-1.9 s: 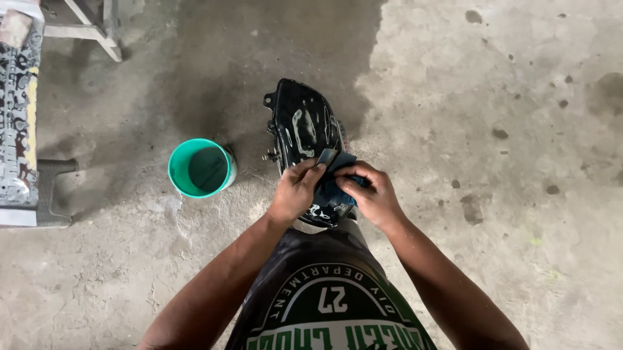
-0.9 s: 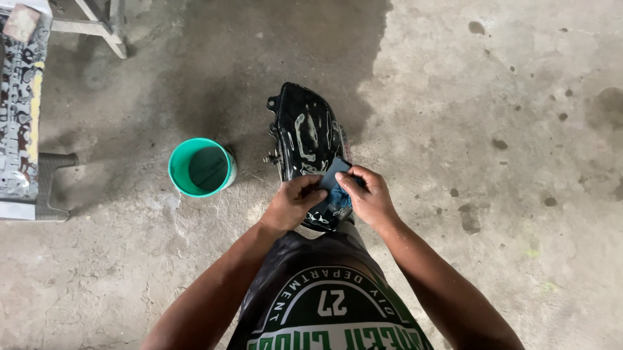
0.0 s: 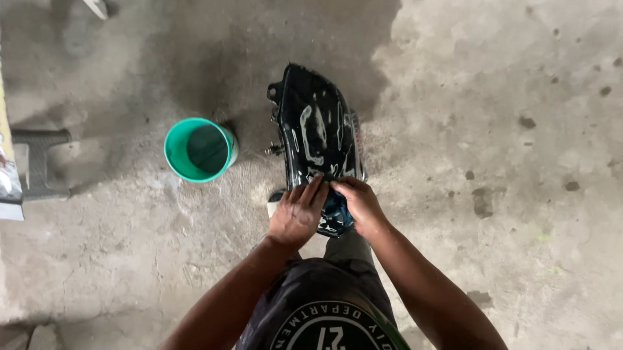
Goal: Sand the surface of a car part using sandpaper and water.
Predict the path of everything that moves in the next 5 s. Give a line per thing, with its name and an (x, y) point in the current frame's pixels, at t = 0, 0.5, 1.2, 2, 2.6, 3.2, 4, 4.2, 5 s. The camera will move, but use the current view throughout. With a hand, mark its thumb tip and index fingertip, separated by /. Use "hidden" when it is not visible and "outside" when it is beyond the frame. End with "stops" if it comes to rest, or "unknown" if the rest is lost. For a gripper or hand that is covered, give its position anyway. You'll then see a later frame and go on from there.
dark gray sandpaper: (322, 181) (281, 163) (295, 119) (297, 137) (302, 138) (309, 164) (310, 173) (303, 134) (294, 151)
blue cloth: (337, 201) (314, 140) (341, 144) (339, 129) stops
left hand: (314, 205)/(324, 182) (279, 176)/(276, 162) (284, 144)/(293, 122) (287, 158)/(301, 136) (296, 158)/(303, 135) (299, 175)/(310, 160) (300, 191)/(314, 171) (299, 164)/(310, 148) (291, 176)/(299, 152)
right hand: (335, 183)/(332, 183) (318, 157)/(314, 136) (335, 160)/(335, 145) (330, 142)/(337, 128) stops

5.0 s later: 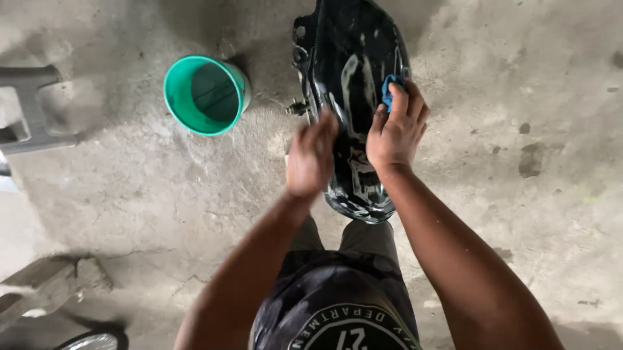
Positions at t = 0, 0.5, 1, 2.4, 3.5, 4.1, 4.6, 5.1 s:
dark gray sandpaper: (328, 117) (328, 101) (328, 92) (321, 62) (338, 127) (343, 120) (348, 108) (342, 122)
blue cloth: (391, 89) (383, 91) (386, 83) (370, 93) (368, 92) (372, 89) stops
left hand: (322, 149)/(335, 119) (329, 132)/(326, 105) (337, 121)/(326, 98) (331, 102)/(329, 69) (327, 135)/(348, 114) (323, 139)/(351, 114) (334, 139)/(352, 108) (345, 155)/(347, 121)
right hand: (381, 106)/(392, 83) (354, 113)/(384, 86) (357, 111)/(385, 83) (366, 108)/(370, 84) (366, 107)/(375, 83) (364, 109)/(374, 84) (364, 114)/(372, 89) (364, 108)/(369, 82)

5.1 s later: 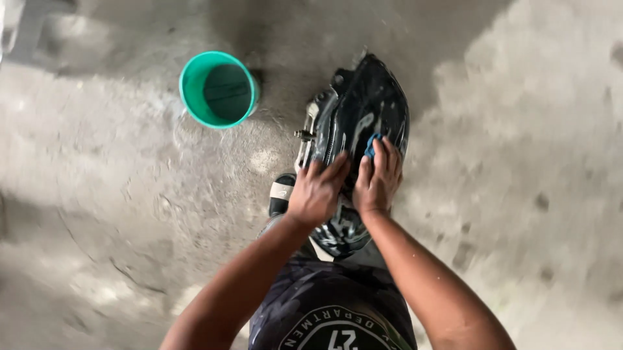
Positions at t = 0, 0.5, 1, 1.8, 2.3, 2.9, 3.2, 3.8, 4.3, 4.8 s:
dark gray sandpaper: (341, 160) (341, 205) (334, 205) (324, 208) (352, 137) (353, 149) (357, 147) (388, 134) (378, 156) (378, 164)
blue cloth: (374, 145) (360, 155) (340, 88) (335, 85) (360, 103) (372, 93) (358, 97) (340, 141) (340, 155) (334, 175)
left hand: (333, 188)/(345, 161) (347, 236)/(342, 208) (349, 232)/(338, 209) (350, 209)/(329, 210) (369, 156)/(346, 147) (374, 160)/(353, 147) (378, 151)/(354, 149) (402, 132)/(379, 142) (394, 144)/(376, 159) (392, 142)/(377, 161)
right hand: (362, 156)/(372, 139) (367, 171)/(359, 149) (347, 108)/(341, 91) (347, 102)/(335, 86) (378, 125)/(357, 107) (398, 100)/(373, 100) (376, 97)/(356, 98) (350, 133)/(336, 143) (352, 145)/(338, 158) (346, 165)/(334, 181)

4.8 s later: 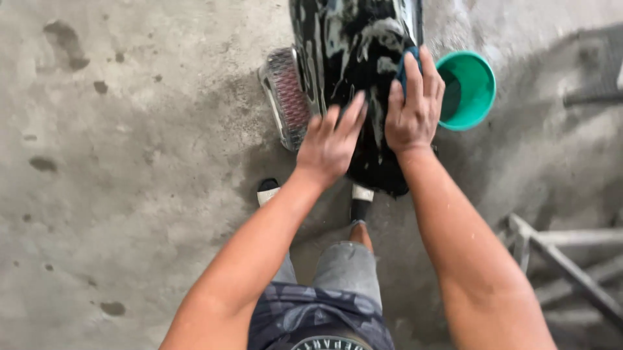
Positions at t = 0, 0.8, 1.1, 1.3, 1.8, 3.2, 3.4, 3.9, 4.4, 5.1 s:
dark gray sandpaper: (354, 105) (355, 144) (363, 70) (347, 150) (342, 144) (334, 78) (336, 127) (339, 132) (339, 127) (329, 74)
blue cloth: (411, 64) (405, 75) (409, 71) (403, 71) (406, 71) (395, 85) stops
left hand: (349, 137)/(361, 108) (352, 163)/(356, 134) (363, 111)/(370, 75) (363, 164)/(358, 138) (365, 160)/(357, 132) (359, 106)/(334, 74) (362, 145)/(336, 116) (364, 153)/(340, 122) (362, 147)/(338, 115) (361, 104)/(328, 73)
right hand: (396, 84)/(409, 57) (392, 94)/(403, 67) (394, 92)/(404, 66) (391, 92)/(402, 64) (393, 92)/(404, 65) (373, 104)/(389, 73) stops

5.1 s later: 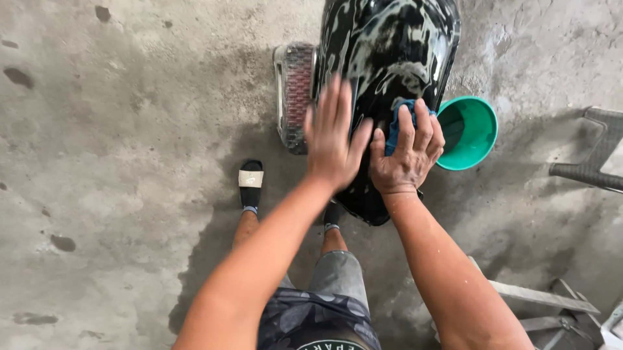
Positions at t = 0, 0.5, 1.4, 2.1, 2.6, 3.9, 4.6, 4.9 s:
dark gray sandpaper: (346, 89) (343, 111) (332, 128) (374, 199) (501, 327) outside outside outside
blue cloth: (403, 119) (405, 118) (405, 114) (390, 200) (528, 336) outside outside outside
left hand: (369, 128)/(345, 87) (366, 146)/(348, 107) (346, 157)/(339, 123) (362, 213)/(374, 182) (494, 329)/(519, 308) outside outside (596, 331)/(595, 321)
right hand: (378, 132)/(404, 107) (379, 130)/(404, 106) (382, 130)/(403, 107) (391, 201)/(400, 184) (525, 335)/(541, 325) outside outside outside

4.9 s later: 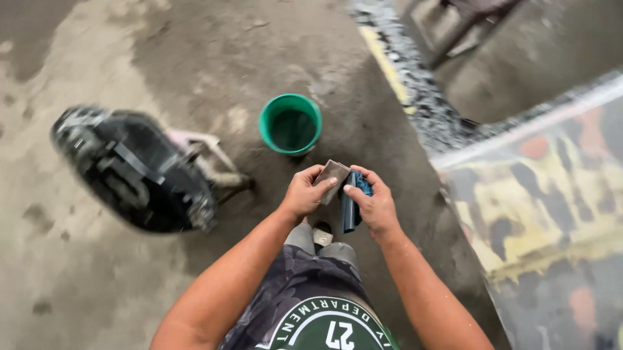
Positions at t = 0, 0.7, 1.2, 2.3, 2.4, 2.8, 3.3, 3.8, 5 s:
dark gray sandpaper: (349, 209) (137, 265) (85, 259) (97, 173) (93, 174) (95, 173) (97, 165) (113, 174) (101, 172)
blue cloth: (360, 184) (125, 241) (78, 233) (91, 161) (88, 162) (91, 162) (93, 157) (111, 161) (113, 162)
beige sanding block: (332, 181) (55, 284) (23, 252) (66, 231) (61, 233) (55, 229) stops
left hand: (337, 179)/(339, 173) (106, 255)/(112, 245) (84, 245)/(93, 233) (109, 228)/(106, 219) (104, 227)/(100, 219) (97, 225)/(95, 217) (99, 222)/(97, 213) (102, 223)/(99, 215) (101, 228)/(104, 218)
right hand: (349, 186)/(353, 167) (126, 251)/(122, 232) (75, 241)/(75, 224) (102, 188)/(83, 164) (101, 194)/(78, 164) (108, 203)/(77, 160) (97, 176)/(82, 149) (117, 181)/(102, 163) (106, 198)/(86, 170)

